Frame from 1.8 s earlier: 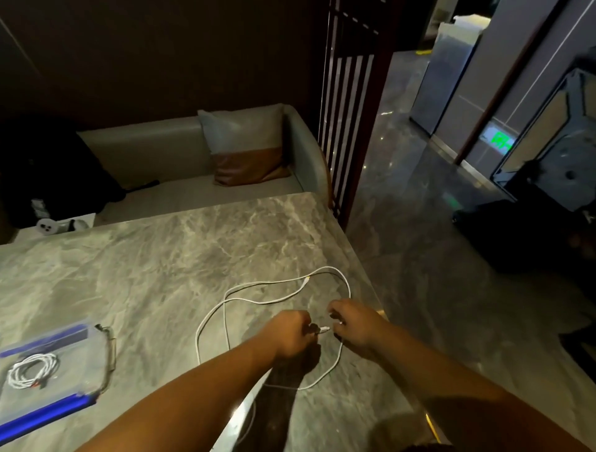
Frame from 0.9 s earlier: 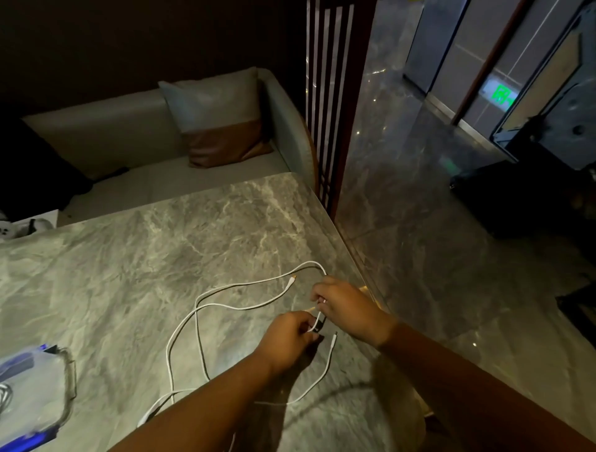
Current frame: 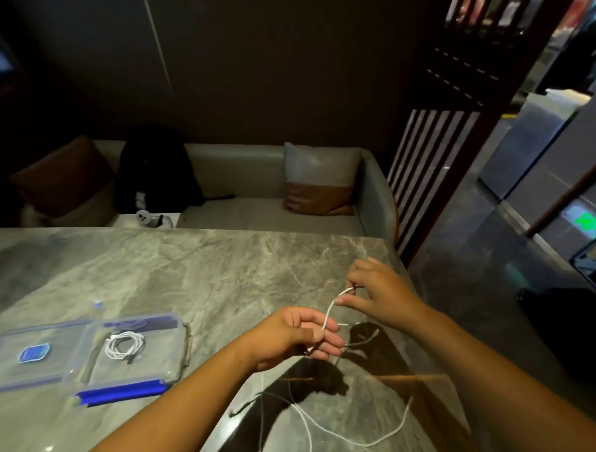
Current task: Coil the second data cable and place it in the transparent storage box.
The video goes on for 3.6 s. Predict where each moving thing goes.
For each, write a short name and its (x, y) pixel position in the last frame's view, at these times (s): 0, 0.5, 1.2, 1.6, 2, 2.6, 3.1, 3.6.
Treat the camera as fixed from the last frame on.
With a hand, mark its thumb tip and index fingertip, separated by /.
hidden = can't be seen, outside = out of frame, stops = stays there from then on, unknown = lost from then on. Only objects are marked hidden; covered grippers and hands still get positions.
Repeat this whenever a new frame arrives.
white data cable: (340, 303) (230, 279) (101, 243) (128, 261) (115, 274) (112, 300) (144, 293) (150, 288)
left hand: (325, 333)/(338, 327) (222, 316)/(248, 297) (102, 286)/(153, 267) (70, 266)/(130, 233) (111, 254)/(160, 220) (134, 253)/(174, 227) (136, 286)/(184, 262) (142, 309)/(195, 286)
right hand: (332, 302)/(352, 298) (220, 261)/(252, 260) (103, 211)/(128, 216) (173, 194)/(201, 210) (132, 296)/(106, 333) (94, 346)/(60, 352) (135, 303)/(141, 315) (151, 258)/(156, 266)

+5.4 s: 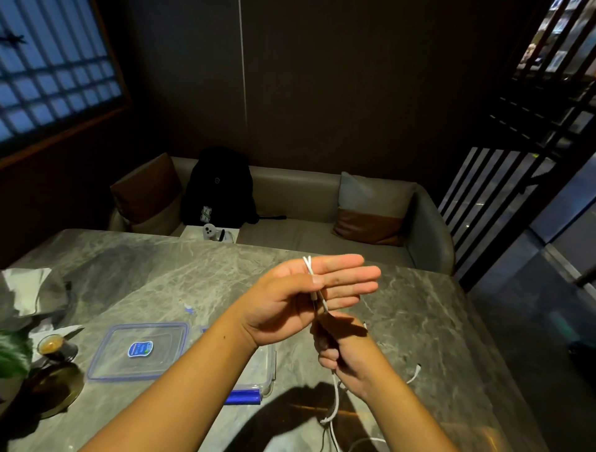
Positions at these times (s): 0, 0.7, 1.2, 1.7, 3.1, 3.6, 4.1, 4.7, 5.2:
white data cable: (319, 296) (319, 320) (341, 312) (349, 292) (333, 309) (323, 295) (323, 311) (338, 318) (345, 313)
left hand: (331, 280)/(363, 261) (314, 287)/(338, 276) (326, 292)/(345, 280) (351, 318)/(372, 296) (348, 294)/(381, 286) (333, 267)/(358, 257) (330, 285)/(354, 269) (323, 317)/(352, 292) (345, 344)/(385, 310)
right hand: (315, 311)/(312, 330) (346, 360)/(345, 357) (412, 311)/(399, 319) (374, 236)/(365, 253) unknown

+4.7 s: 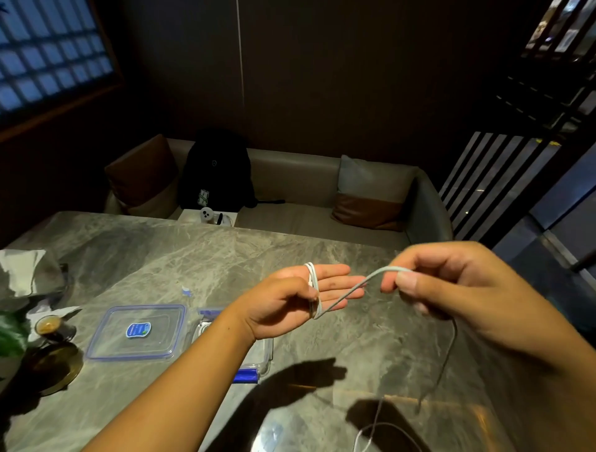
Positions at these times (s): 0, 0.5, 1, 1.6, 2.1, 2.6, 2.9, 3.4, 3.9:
white data cable: (333, 298) (341, 293) (338, 289) (343, 286) (329, 277) (308, 271) (298, 268) (300, 273) (316, 288)
left hand: (318, 297)/(348, 273) (341, 324)/(382, 291) (354, 287)/(378, 285) (364, 280)/(400, 281) (343, 254)/(376, 250) (316, 245)/(345, 240) (305, 242)/(331, 237) (308, 249)/(332, 247) (323, 273)/(350, 273)
right hand: (389, 276)/(383, 293) (335, 227)/(332, 246) (346, 204)/(340, 221) (333, 224)/(328, 239) unknown

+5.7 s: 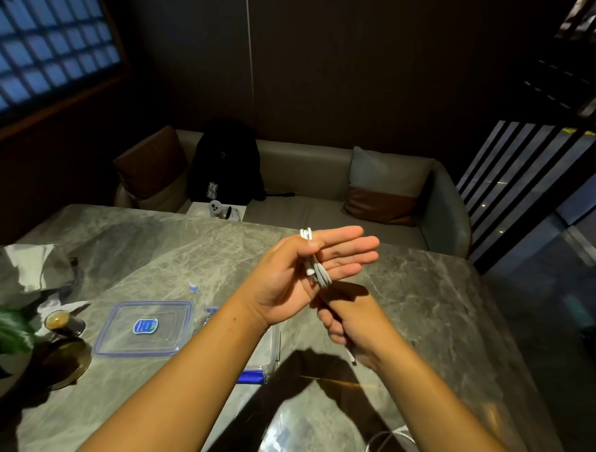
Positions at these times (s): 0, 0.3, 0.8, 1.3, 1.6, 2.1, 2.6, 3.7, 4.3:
white data cable: (318, 267) (312, 273) (321, 292) (345, 309) (352, 313) (353, 325) (355, 320) (355, 330) (352, 332)
left hand: (328, 243)/(366, 233) (320, 251)/(352, 239) (330, 269)/(357, 264) (349, 310)/(373, 311) (360, 308)/(400, 310) (369, 294)/(404, 332) (363, 289)/(378, 314) (348, 318)/(353, 321) (347, 313)/(350, 320)
right hand: (320, 304)/(315, 306) (319, 323)/(307, 323) (346, 321)/(334, 320) (364, 289)/(358, 290) (353, 278)/(347, 273) (357, 290)/(345, 294) (370, 292)/(365, 303) (371, 308)/(373, 313) (365, 306)/(353, 312)

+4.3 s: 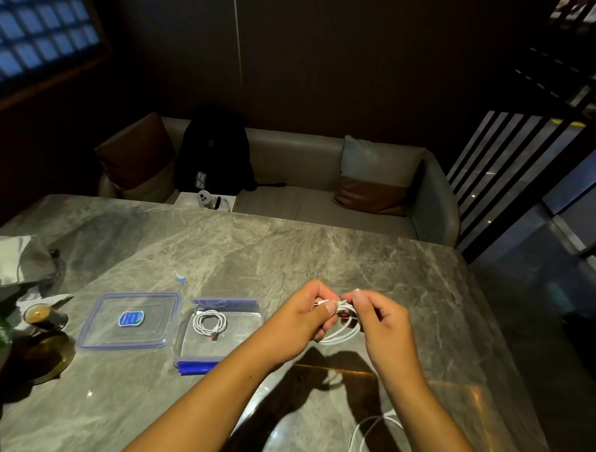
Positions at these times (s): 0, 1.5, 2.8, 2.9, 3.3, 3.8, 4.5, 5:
white data cable: (338, 322) (322, 317) (317, 319) (316, 319) (308, 324) (278, 322) (233, 324) (231, 323)
left hand: (333, 302)/(336, 309) (299, 276)/(300, 294) (308, 311)/(308, 305) (307, 310)/(307, 304) (301, 311)/(301, 305) (263, 310)/(266, 304) (212, 314)/(214, 312) (210, 320)/(205, 317)
right hand: (352, 295)/(340, 301) (355, 300)/(354, 311) (339, 315)/(336, 306) (336, 315)/(328, 308) (316, 321)/(306, 321) (280, 319)/(275, 320) (236, 322)/(233, 324) (237, 332)/(239, 322)

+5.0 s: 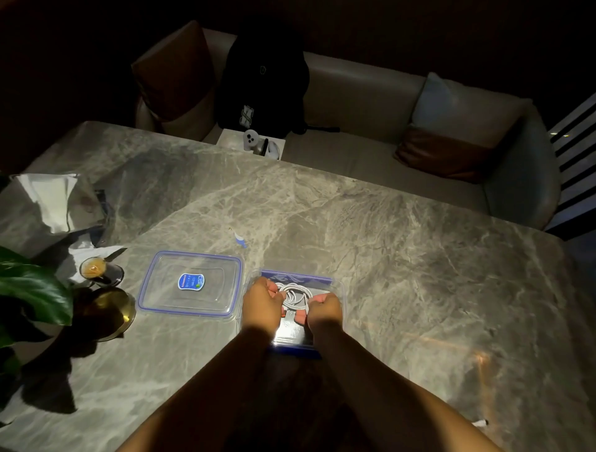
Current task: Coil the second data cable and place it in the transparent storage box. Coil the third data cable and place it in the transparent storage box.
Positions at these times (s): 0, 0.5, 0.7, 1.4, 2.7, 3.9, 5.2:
white data cable: (480, 423) (480, 423) (480, 423) (480, 423) (480, 423) outside outside
left hand: (278, 295)/(276, 294) (280, 291)/(273, 296) (279, 291)/(273, 296) (294, 292)/(289, 298) (426, 364)/(419, 325) outside/(439, 449) (503, 448)/(506, 447)
right hand: (307, 311)/(311, 302) (308, 299)/(309, 309) (311, 297)/(307, 306) (315, 296)/(322, 291) (453, 377)/(457, 335) outside/(470, 441) (507, 412)/(514, 413)

